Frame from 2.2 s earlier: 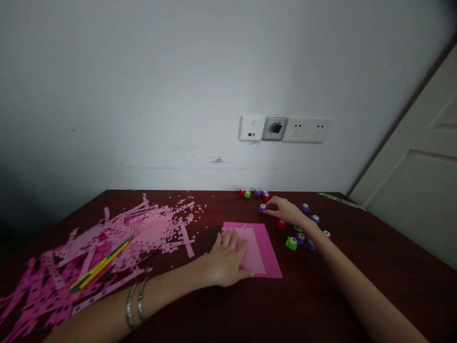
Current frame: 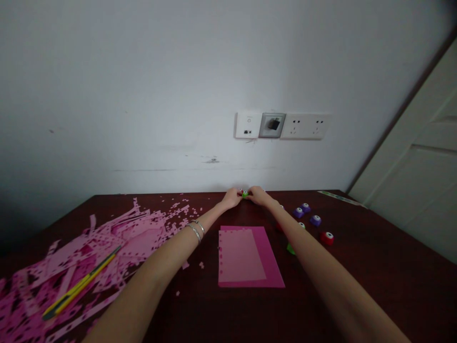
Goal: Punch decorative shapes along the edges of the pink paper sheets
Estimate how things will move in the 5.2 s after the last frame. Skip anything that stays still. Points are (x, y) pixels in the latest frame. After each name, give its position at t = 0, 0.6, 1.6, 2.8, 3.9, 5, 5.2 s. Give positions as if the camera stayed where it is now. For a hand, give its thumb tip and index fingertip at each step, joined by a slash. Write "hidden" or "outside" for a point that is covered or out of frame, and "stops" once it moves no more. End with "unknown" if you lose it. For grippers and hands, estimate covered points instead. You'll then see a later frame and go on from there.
green craft punch: (245, 194) (247, 212) (247, 224) (245, 228) stops
light pink paper sheet: (240, 254) (240, 253) (235, 268) (239, 270) (233, 260) (234, 254) (234, 253)
left hand: (243, 197)/(245, 198) (233, 238)/(230, 231) (220, 251)/(211, 240) (229, 245)/(229, 244) (227, 234)/(226, 235) (228, 230)/(227, 231) (228, 230)/(227, 231)
right hand: (246, 198)/(248, 199) (249, 215)/(250, 216) (251, 227)/(249, 227) (258, 237)/(258, 242) (261, 234)/(260, 238) (247, 219)/(246, 222) (246, 217)/(246, 221)

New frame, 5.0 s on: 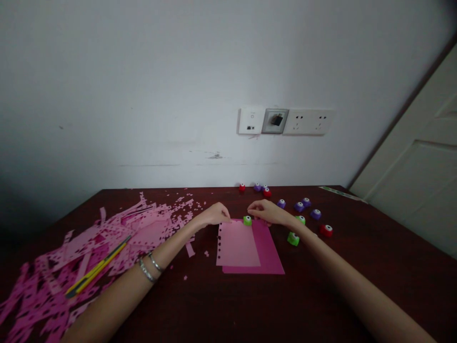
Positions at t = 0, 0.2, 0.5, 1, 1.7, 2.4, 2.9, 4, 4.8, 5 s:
green craft punch: (247, 220) (247, 220) (247, 220) (247, 220) (247, 221) (247, 221) (247, 222) (247, 221) (264, 209) (264, 209)
left hand: (231, 222)/(230, 223) (231, 222)/(230, 224) (232, 222)/(229, 222) (237, 237)/(228, 228) (240, 210)/(230, 217) (255, 220)/(240, 220) (255, 220)/(240, 221) (259, 269)/(248, 235) unknown
right hand: (249, 212)/(249, 215) (248, 210)/(249, 214) (248, 210)/(250, 216) (245, 209)/(257, 218) (245, 216)/(259, 224) (242, 222)/(255, 228) (243, 220)/(257, 226) (250, 224)/(244, 213) (263, 211)/(264, 207) (264, 210)/(265, 207)

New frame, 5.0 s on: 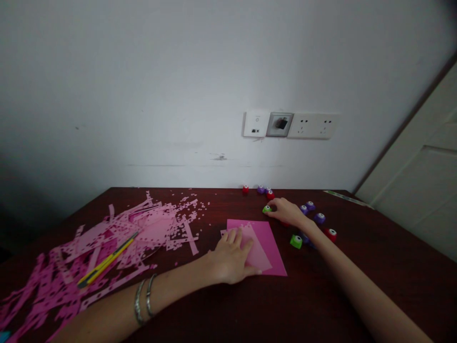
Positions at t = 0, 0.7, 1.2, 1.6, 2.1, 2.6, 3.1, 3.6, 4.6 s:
red craft punch: (246, 191) (246, 191) (246, 189) (246, 190) (250, 193) (252, 208) (253, 211) (252, 215) (250, 223)
light pink paper sheet: (248, 249) (244, 251) (244, 251) (244, 251) (244, 251) (244, 251) (244, 251) (246, 252) (246, 262)
left hand: (263, 271)/(252, 240) (238, 194)/(238, 191) (245, 192)/(246, 190) (247, 192)/(247, 192) (249, 197)/(250, 194) (251, 212)/(252, 209) (250, 217)/(249, 205) (271, 295)/(257, 252) (241, 247)/(242, 234)
right hand: (267, 212)/(268, 209) (269, 204)/(267, 206) (269, 205)/(267, 209) (271, 204)/(269, 207) (260, 201)/(257, 195) (255, 213)/(251, 207) (255, 216)/(254, 214) (256, 219)/(254, 216) (261, 216)/(260, 215)

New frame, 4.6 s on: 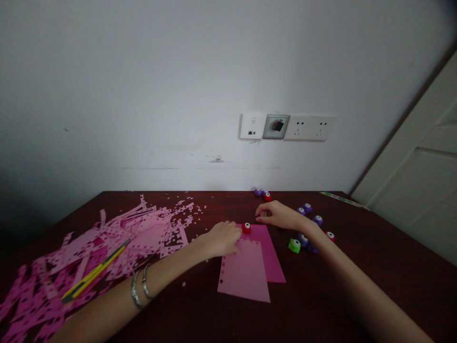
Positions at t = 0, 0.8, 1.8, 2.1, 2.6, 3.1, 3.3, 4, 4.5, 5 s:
light pink paper sheet: (243, 268) (249, 223) (265, 261) (264, 256) (265, 254) (263, 251) (263, 251) (261, 247) stops
left hand: (238, 252)/(240, 239) (237, 211)/(232, 213) (242, 237)/(240, 241) (240, 234)/(240, 237) (241, 234)/(239, 235) (239, 230)/(238, 232) (239, 229)/(238, 232) (240, 226)/(237, 229) (238, 226)/(236, 227) (234, 221)/(235, 222)
right hand: (258, 220)/(258, 219) (264, 209)/(260, 212) (263, 237)/(265, 239) (263, 234)/(265, 236) (264, 233)/(265, 235) (263, 229)/(264, 234) (263, 229)/(264, 234) (261, 226)/(262, 231) stops

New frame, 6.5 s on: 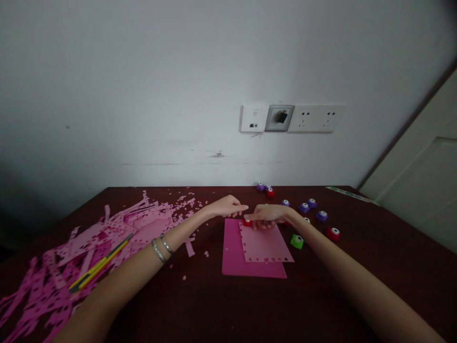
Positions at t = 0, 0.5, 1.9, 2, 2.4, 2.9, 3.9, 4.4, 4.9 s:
left hand: (249, 207)/(240, 217) (253, 217)/(242, 223) (245, 212)/(250, 214) (246, 214)/(251, 216) (247, 217)/(251, 219) (246, 212)/(249, 213) (252, 222)/(240, 226) (254, 224)/(241, 226) (251, 227)/(240, 226)
right hand: (244, 219)/(256, 231) (243, 220)/(256, 230) (257, 222)/(258, 225) (257, 221)/(258, 225) (259, 222)/(260, 226) (258, 223)/(259, 225) (247, 226)/(253, 228) stops

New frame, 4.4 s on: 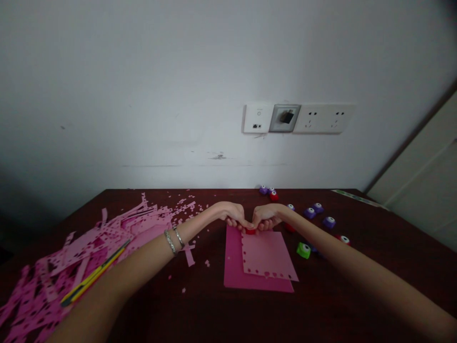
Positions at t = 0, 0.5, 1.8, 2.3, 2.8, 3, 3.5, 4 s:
left hand: (257, 231)/(244, 233) (255, 235)/(243, 232) (242, 227)/(235, 227) (250, 236)/(247, 229) (252, 235)/(247, 234) (251, 236)/(246, 234) (248, 235)/(248, 231) (242, 234)/(239, 230)
right hand: (251, 232)/(257, 234) (251, 231)/(256, 234) (246, 231)/(260, 231) (260, 230)/(260, 232) (260, 232)/(258, 232) (262, 233)/(259, 234) (263, 233)/(260, 237) (256, 235)/(250, 227)

